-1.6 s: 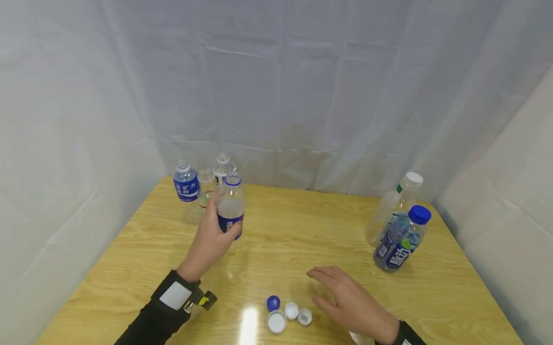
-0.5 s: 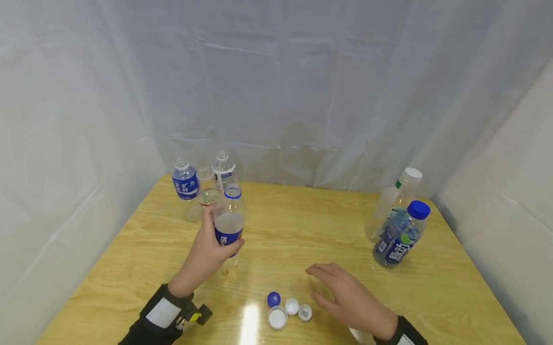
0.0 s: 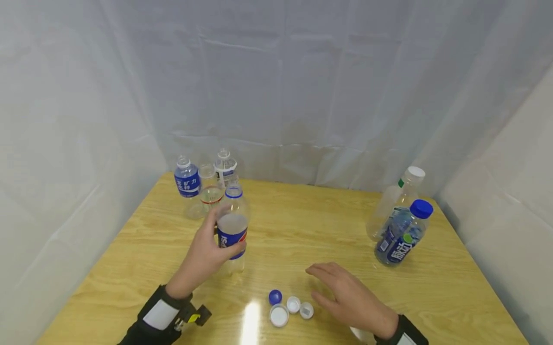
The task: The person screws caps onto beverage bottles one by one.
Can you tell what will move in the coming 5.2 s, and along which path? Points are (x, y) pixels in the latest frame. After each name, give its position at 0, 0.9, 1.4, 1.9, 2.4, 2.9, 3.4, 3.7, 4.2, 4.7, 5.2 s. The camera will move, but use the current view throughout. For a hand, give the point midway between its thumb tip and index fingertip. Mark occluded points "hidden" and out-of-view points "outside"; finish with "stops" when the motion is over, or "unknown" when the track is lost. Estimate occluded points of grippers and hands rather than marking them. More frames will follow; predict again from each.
clear Pepsi bottle with blue label: (232, 234) (233, 246) (227, 247) (227, 251) (227, 252) (231, 254) (235, 259) (239, 262) (246, 267) (250, 268) (250, 271)
small blue bottle cap: (275, 297) (275, 297) (275, 297) (276, 302) (277, 299) (277, 295) (283, 282) (290, 270) (296, 250) (290, 246) (290, 252)
left hand: (233, 221) (233, 232) (229, 233) (228, 236) (229, 237) (233, 240) (237, 246) (240, 250) (247, 257) (251, 259) (250, 261)
right hand: (300, 279) (286, 286) (261, 298) (261, 301) (262, 298) (263, 295) (270, 282) (279, 272) (284, 253) (279, 244) (279, 251)

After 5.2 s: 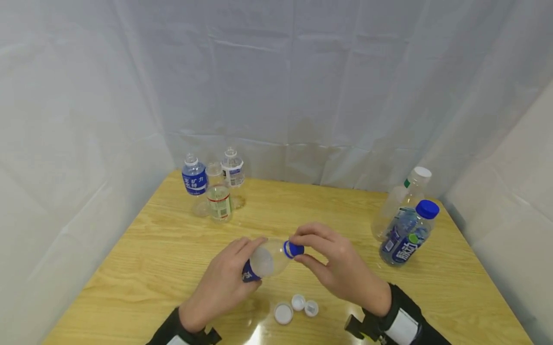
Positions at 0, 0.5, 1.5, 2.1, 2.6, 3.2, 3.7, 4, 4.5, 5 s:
clear Pepsi bottle with blue label: (256, 267) (257, 271) (259, 270) (258, 277) (258, 274) (259, 278) (258, 279) (260, 278) stops
small blue bottle cap: (296, 249) (295, 254) (304, 253) (298, 261) (304, 253) (304, 259) (304, 259) (307, 258) (307, 259) (309, 263)
left hand: (256, 258) (260, 263) (261, 261) (262, 270) (263, 266) (263, 271) (265, 271) stops
right hand: (285, 248) (286, 254) (293, 253) (288, 261) (291, 254) (292, 259) (292, 260) (291, 257) (293, 261) (292, 264)

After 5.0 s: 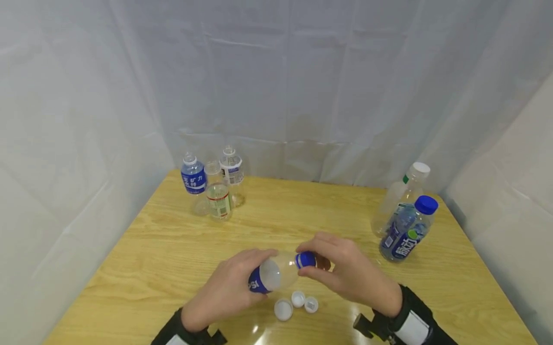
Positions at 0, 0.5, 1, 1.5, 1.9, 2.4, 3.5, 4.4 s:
right hand: (291, 261) (291, 261) (300, 267) (296, 257) (299, 264) (296, 257) (295, 253) (296, 251)

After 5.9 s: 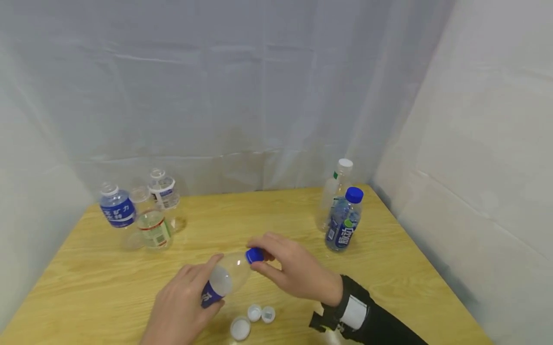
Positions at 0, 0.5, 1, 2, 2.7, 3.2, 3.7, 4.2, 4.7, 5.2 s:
clear Pepsi bottle with blue label: (215, 287) (220, 286) (274, 225) (311, 210) stops
small blue bottle cap: (255, 255) (259, 251) (299, 190) (317, 176) stops
left hand: (219, 275) (223, 273) (218, 268) (210, 273) (206, 273) (203, 274) (203, 275) (200, 273) (185, 269) (181, 266)
right hand: (243, 254) (247, 251) (285, 190) (304, 175) (302, 176) (296, 177) (275, 198) (256, 230) (251, 251) (250, 265)

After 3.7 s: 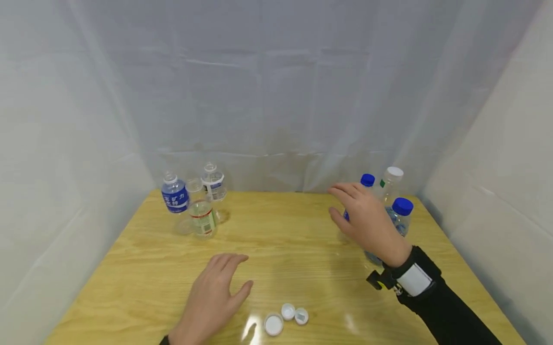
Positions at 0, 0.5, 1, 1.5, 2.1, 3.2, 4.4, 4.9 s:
clear Pocari Sweat bottle with blue label: (176, 200) (176, 200) (176, 200) (176, 200) (176, 200) (176, 200) (175, 202) (166, 206)
left hand: (244, 266) (241, 265) (228, 258) (225, 255) (189, 231) (163, 199) (172, 206) (163, 209)
right hand: (319, 200) (298, 230) (291, 250) (289, 264) (288, 270) (289, 278) stops

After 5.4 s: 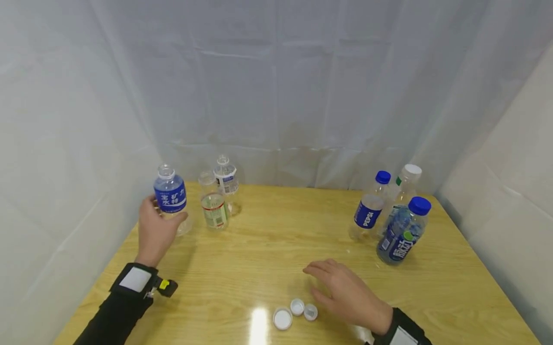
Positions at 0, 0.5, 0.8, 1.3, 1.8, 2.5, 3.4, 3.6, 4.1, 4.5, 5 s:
clear Pocari Sweat bottle with blue label: (172, 198) (184, 204) (200, 214) (215, 231) (231, 248) (240, 257) (236, 262) (237, 262) (239, 265) (247, 268) (254, 274)
small white bottle cap: (297, 307) (297, 307) (297, 307) (297, 307) (297, 307) (297, 307) hidden hidden (290, 303) (294, 288) (301, 264)
left hand: (168, 201) (182, 206) (194, 215) (209, 230) (223, 247) (232, 258) (228, 262) (229, 262) (232, 265) (238, 269) (245, 274)
right hand: (298, 277) (299, 277) (299, 277) (295, 279) (288, 282) (271, 306) (275, 308) (278, 305) (278, 298) (280, 290) (287, 264)

